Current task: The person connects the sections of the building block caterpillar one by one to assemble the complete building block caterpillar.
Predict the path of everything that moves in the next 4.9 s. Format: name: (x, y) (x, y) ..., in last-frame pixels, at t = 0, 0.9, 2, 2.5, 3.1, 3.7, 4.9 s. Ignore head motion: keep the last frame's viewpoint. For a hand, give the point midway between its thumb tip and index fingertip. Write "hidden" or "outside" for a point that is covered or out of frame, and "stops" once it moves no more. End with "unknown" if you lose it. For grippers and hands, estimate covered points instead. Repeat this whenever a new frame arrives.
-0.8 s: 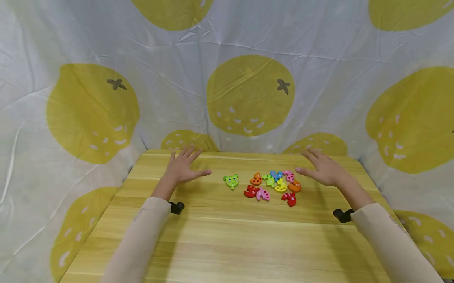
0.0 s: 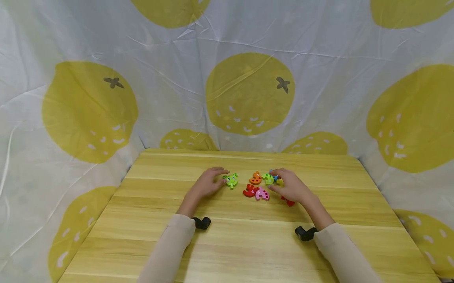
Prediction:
red caterpillar segment: (250, 191) (250, 191) (240, 189) (236, 188) (236, 190) (235, 189) (231, 185)
right hand: (265, 181) (246, 193) (233, 190) (229, 190) (229, 191) (247, 178) (247, 182)

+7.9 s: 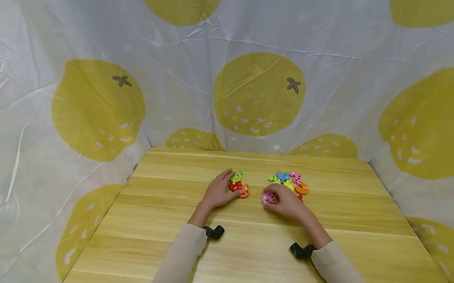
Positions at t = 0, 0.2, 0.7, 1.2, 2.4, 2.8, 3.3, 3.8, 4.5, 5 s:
pink caterpillar segment: (269, 199) (268, 200) (264, 201) (261, 191) (250, 186) stops
right hand: (260, 198) (261, 200) (258, 204) (255, 194) (243, 188) (242, 189) (251, 186) (270, 185) (270, 186) (267, 188)

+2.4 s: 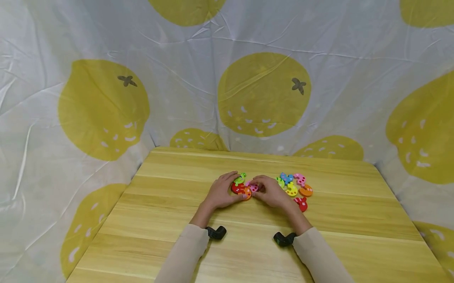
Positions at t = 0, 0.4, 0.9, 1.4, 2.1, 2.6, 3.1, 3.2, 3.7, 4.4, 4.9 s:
green caterpillar segment: (280, 182) (280, 182) (280, 182) (279, 183) (279, 184) (277, 186) (271, 183) (268, 183) (259, 182) (256, 183) (255, 183)
right hand: (246, 189) (245, 190) (255, 187) (274, 187) (274, 187) (270, 189) (265, 185) (263, 185) (254, 184) (250, 186) (250, 187)

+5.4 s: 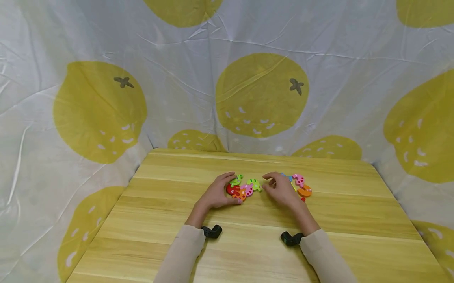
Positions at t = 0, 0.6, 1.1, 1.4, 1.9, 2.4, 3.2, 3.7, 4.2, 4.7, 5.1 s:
blue caterpillar segment: (287, 178) (285, 179) (278, 180) (277, 180) (274, 184) (271, 187) (261, 190) stops
right hand: (258, 182) (279, 180) (273, 180) (273, 179) (270, 183) (266, 187) (256, 192) (254, 191) (254, 191) (272, 189) (281, 191)

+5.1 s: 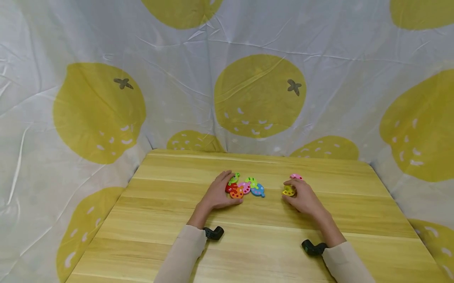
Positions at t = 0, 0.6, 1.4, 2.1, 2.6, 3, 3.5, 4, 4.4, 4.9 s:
yellow caterpillar segment: (289, 191) (289, 191) (285, 189) (271, 191) (266, 192) stops
right hand: (280, 191) (282, 191) (279, 189) (265, 192) (260, 194) (258, 195) (258, 195) (270, 193) (286, 199) (292, 206)

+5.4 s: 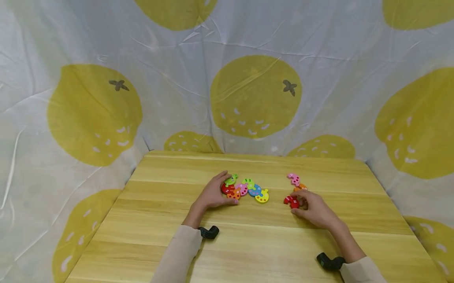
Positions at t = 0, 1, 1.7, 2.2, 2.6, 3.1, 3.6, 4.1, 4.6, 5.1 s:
red caterpillar segment: (292, 202) (276, 187) (269, 189) stops
pink caterpillar segment: (294, 179) (294, 179) (294, 179) (294, 179) (294, 179) (294, 179) (294, 179) (294, 178) (293, 177) (284, 179)
right hand: (287, 205) (271, 191) (262, 191) (263, 193) (264, 193) (279, 186) (291, 181) (289, 179) (289, 178) (280, 181)

